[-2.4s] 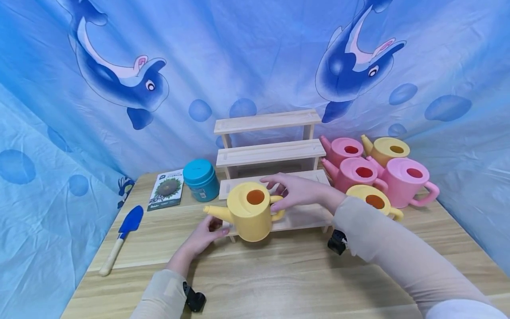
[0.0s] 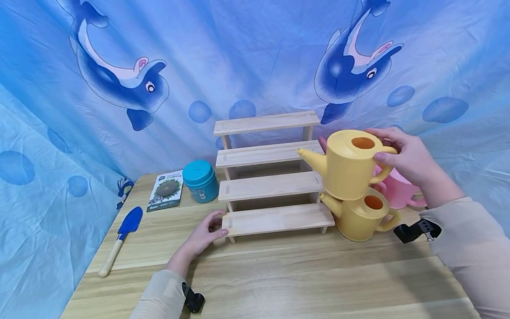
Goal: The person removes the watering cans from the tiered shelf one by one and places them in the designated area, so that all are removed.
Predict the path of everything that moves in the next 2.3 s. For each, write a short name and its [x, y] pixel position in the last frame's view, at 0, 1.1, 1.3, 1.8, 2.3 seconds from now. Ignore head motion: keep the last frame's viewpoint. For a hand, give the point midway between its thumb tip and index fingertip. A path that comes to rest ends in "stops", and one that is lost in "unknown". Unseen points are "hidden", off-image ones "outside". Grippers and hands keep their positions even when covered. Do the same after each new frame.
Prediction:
yellow watering can: [350, 164] [420, 173] [424, 178] [423, 191] hidden
right hand: [367, 142] [448, 151] [452, 157] [449, 172] unknown

